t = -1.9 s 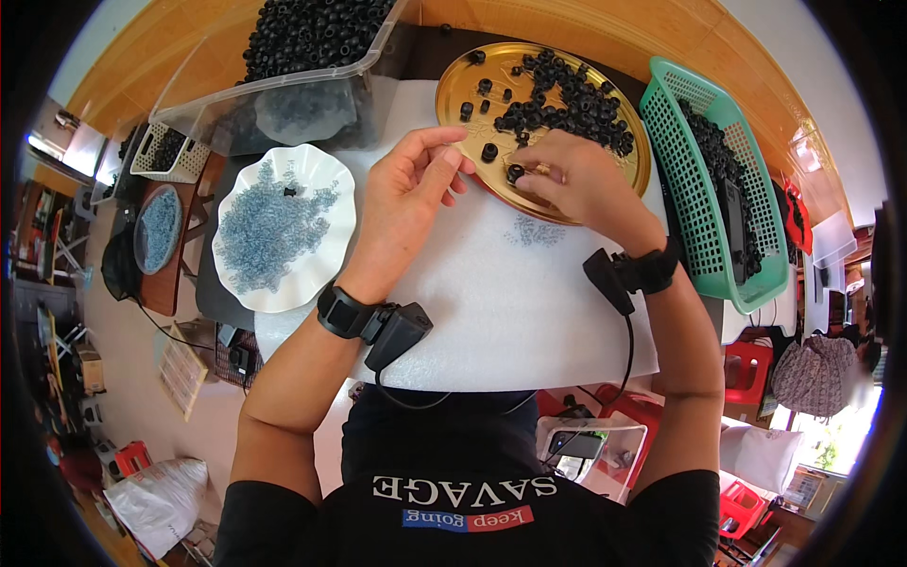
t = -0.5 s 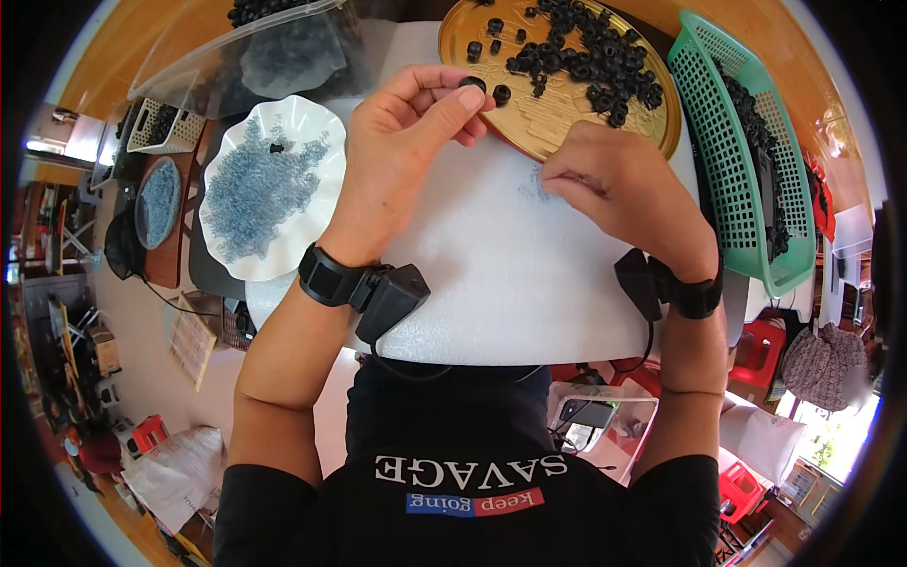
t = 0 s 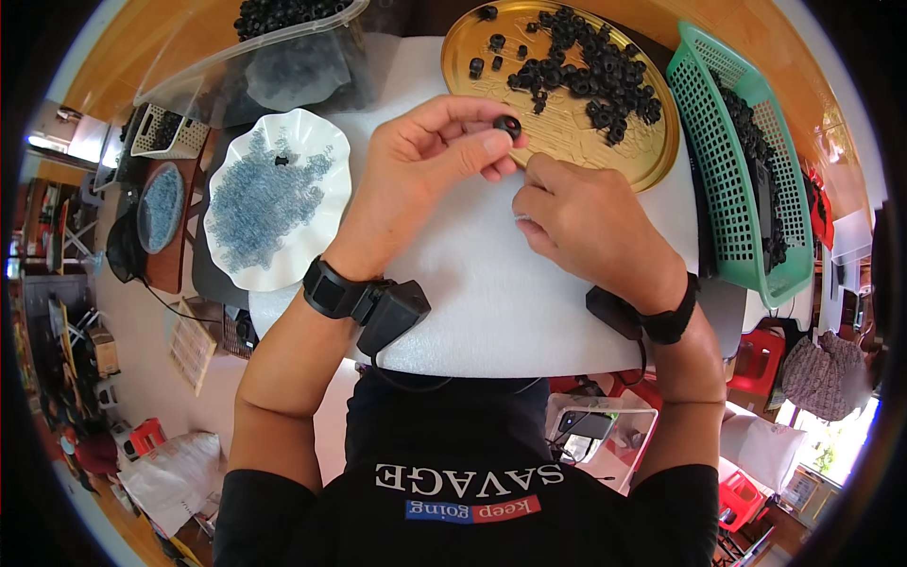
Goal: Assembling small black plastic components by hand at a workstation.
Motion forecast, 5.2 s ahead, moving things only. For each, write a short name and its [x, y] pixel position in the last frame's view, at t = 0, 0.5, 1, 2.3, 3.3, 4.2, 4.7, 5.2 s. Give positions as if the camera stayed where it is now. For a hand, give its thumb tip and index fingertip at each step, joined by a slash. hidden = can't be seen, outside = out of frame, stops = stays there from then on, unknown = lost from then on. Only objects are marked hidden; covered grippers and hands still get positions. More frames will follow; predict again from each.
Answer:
black plastic ring cap: [507, 128] [522, 157] [535, 182] [512, 142] [505, 134] [519, 152] stops
left hand: [493, 138]/[503, 115] [518, 178]/[527, 144] [528, 200]/[536, 173] [513, 160]/[518, 137] [504, 148]/[514, 124] [520, 172]/[522, 145] stops
right hand: [534, 218]/[535, 209] [566, 172]/[569, 162] [554, 190]/[558, 185] [550, 123]/[555, 114] [546, 121]/[543, 101] [556, 118]/[543, 112] [552, 123]/[544, 101] [546, 129]/[538, 110]

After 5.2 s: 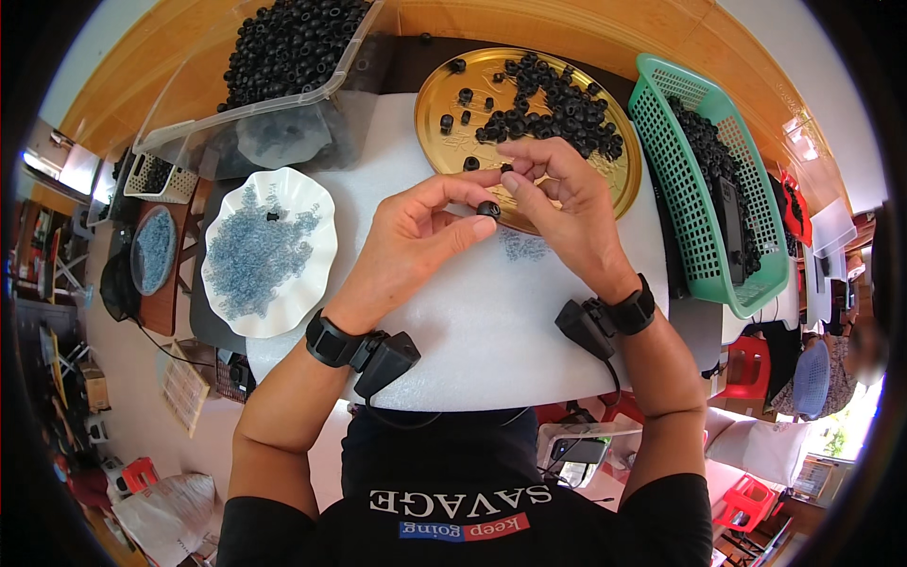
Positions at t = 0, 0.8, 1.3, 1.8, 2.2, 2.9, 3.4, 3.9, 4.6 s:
black plastic ring cap: [488, 210] [470, 202] [481, 194] [482, 198] [468, 193] stops
small black plastic insert: [506, 169] [523, 173] [523, 173] [523, 173] [523, 173] [526, 165] [508, 170] [502, 174] [503, 176]
left hand: [489, 226]/[492, 203] [473, 215]/[477, 191] [483, 211]/[488, 185] [483, 213]/[486, 187] [469, 205]/[472, 184] [473, 204]/[476, 183] stops
right hand: [512, 181]/[504, 163] [792, 208]/[714, 110] unknown

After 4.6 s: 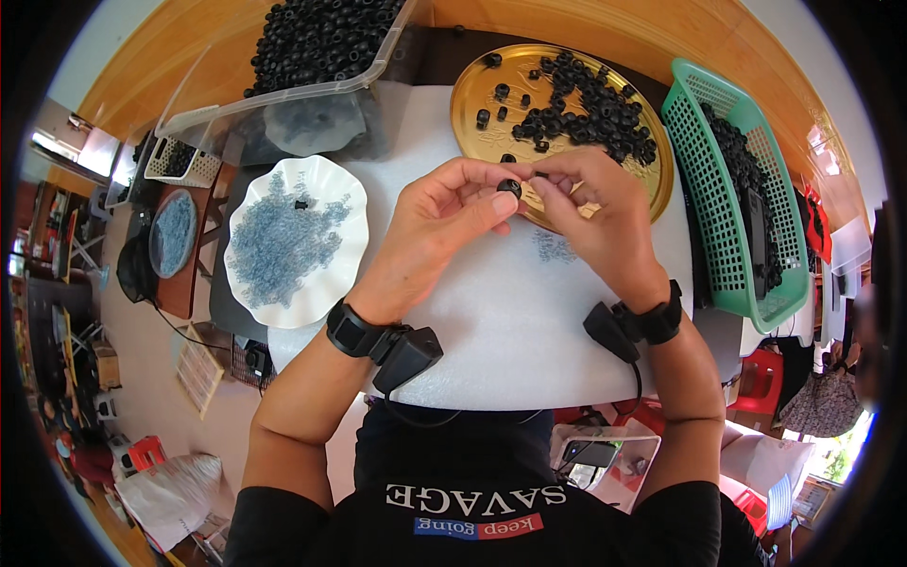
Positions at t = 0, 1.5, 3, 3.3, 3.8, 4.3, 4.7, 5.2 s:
black plastic ring cap: [509, 189] [526, 212] [537, 257] [548, 222] [546, 242] [545, 228] [536, 227] [553, 251]
small black plastic insert: [540, 176] [539, 208] hidden [564, 222] [562, 242] [562, 230] [556, 226] [572, 254]
left hand: [511, 203]/[518, 184] [526, 226]/[531, 203] [532, 273]/[548, 256] [537, 249]/[561, 214] [537, 249]/[564, 220] [544, 245]/[561, 209] [535, 245]/[554, 207] [546, 263]/[571, 230]
right hand: [544, 186]/[544, 172] [553, 209]/[545, 199] [554, 260]/[529, 262] [576, 215]/[530, 228] [583, 239]/[516, 231] [581, 224]/[519, 233] [567, 221]/[531, 223] [571, 256]/[535, 233]

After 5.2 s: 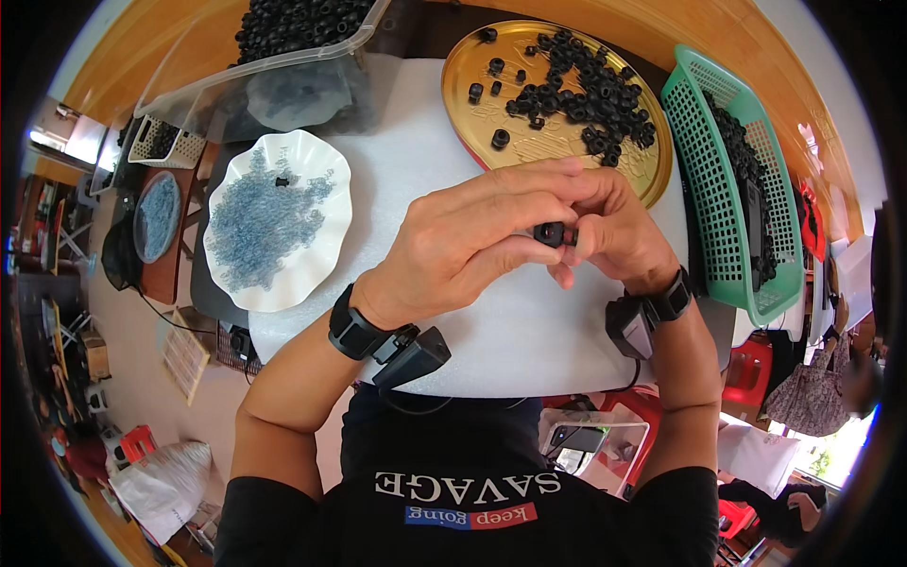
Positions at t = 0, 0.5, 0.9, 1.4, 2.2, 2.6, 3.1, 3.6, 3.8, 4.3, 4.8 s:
black plastic ring cap: [550, 234] [544, 233] [536, 240] [554, 184] hidden hidden hidden hidden hidden hidden hidden
black plastic ring cap: [500, 139] [500, 139] [500, 139] [500, 140] [500, 142] [501, 133] [513, 161] [501, 160] [465, 129] [462, 128] [470, 132]
left hand: [542, 247]/[570, 212] [538, 250]/[563, 207] [539, 256]/[567, 207] [527, 219]/[556, 152] [459, 138]/[470, 118] [467, 142]/[480, 124] [504, 180]/[516, 150] [505, 183]/[502, 153] [479, 150]/[472, 125] [473, 146]/[469, 120] [481, 151]/[477, 124]
right hand: [570, 239]/[530, 214] [568, 242]/[523, 225] [559, 253]/[528, 247] [586, 186]/[543, 179] [526, 153]/[511, 134] [508, 145]/[503, 128] [534, 172]/[519, 114] [552, 170]/[539, 126] [577, 199]/[576, 191] [554, 257]/[546, 242] [562, 265]/[553, 261]

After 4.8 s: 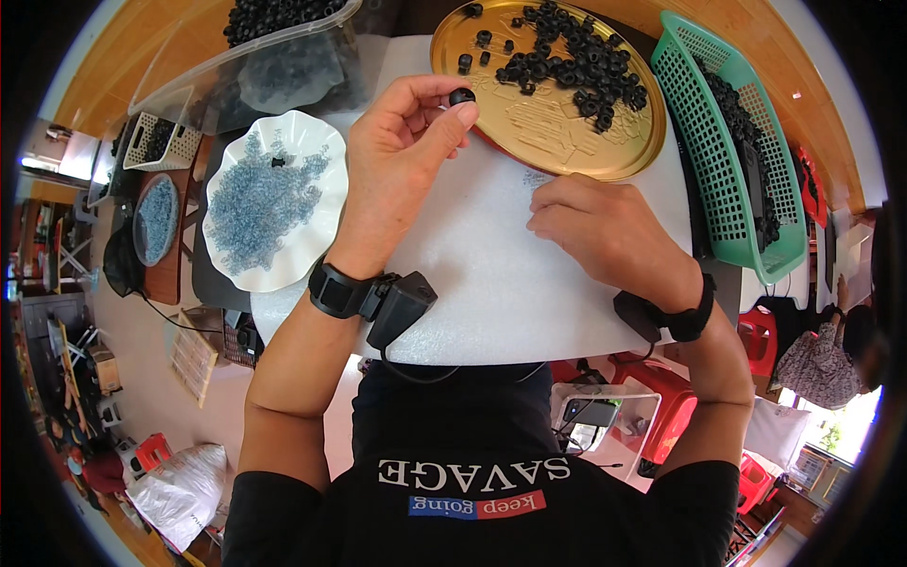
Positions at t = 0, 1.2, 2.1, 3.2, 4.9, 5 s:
black plastic ring cap: [462, 98] [483, 107] [491, 241] [541, 207] [494, 158] [498, 160]
left hand: [473, 111]/[468, 88] [492, 123]/[493, 101] [493, 255]/[497, 228] [535, 224]/[542, 206] [495, 174]/[503, 151] [496, 172]/[506, 151]
right hand: [564, 225]/[555, 221] [580, 213]/[577, 203] [542, 233]/[524, 224] [556, 99]/[562, 107] [544, 130]/[528, 110] [542, 129]/[526, 108]

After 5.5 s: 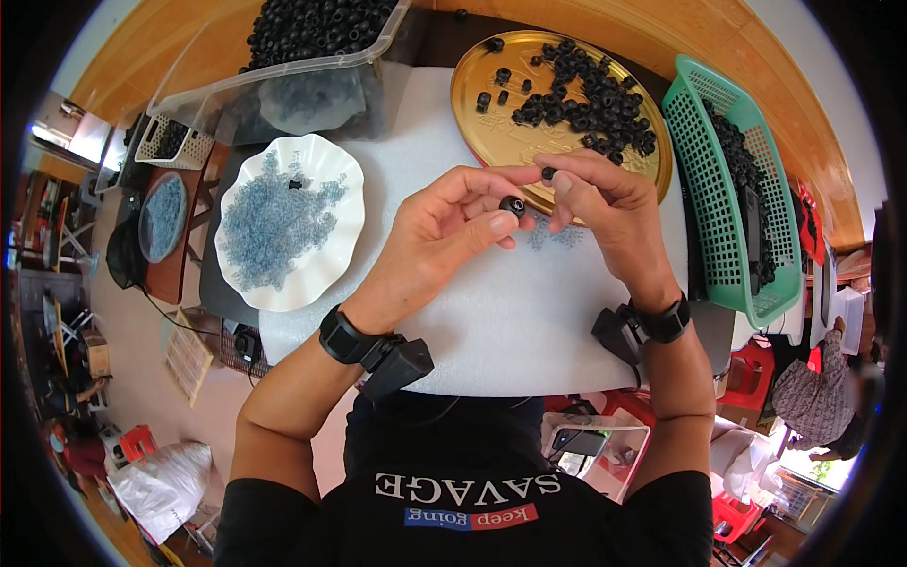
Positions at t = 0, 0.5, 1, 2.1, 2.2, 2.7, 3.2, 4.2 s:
black plastic ring cap: [512, 207] [514, 212] [521, 216] [520, 220] [518, 217] [530, 240] [531, 237] [543, 259]
small black plastic insert: [548, 173] [554, 179] [544, 215] [533, 218] [530, 215] [551, 238] [550, 241] [558, 255]
left hand: [509, 219]/[523, 199] [512, 220]/[523, 206] [518, 222]/[529, 215] [520, 239]/[529, 212] [519, 236]/[529, 209] [524, 254]/[552, 218] [521, 253]/[554, 212] [533, 273]/[565, 228]
right hand: [558, 185]/[540, 163] [565, 187]/[556, 175] [554, 218]/[548, 202] [539, 223]/[543, 217] [540, 221]/[543, 215] [563, 231]/[524, 226] [571, 242]/[518, 237] [573, 248]/[532, 253]

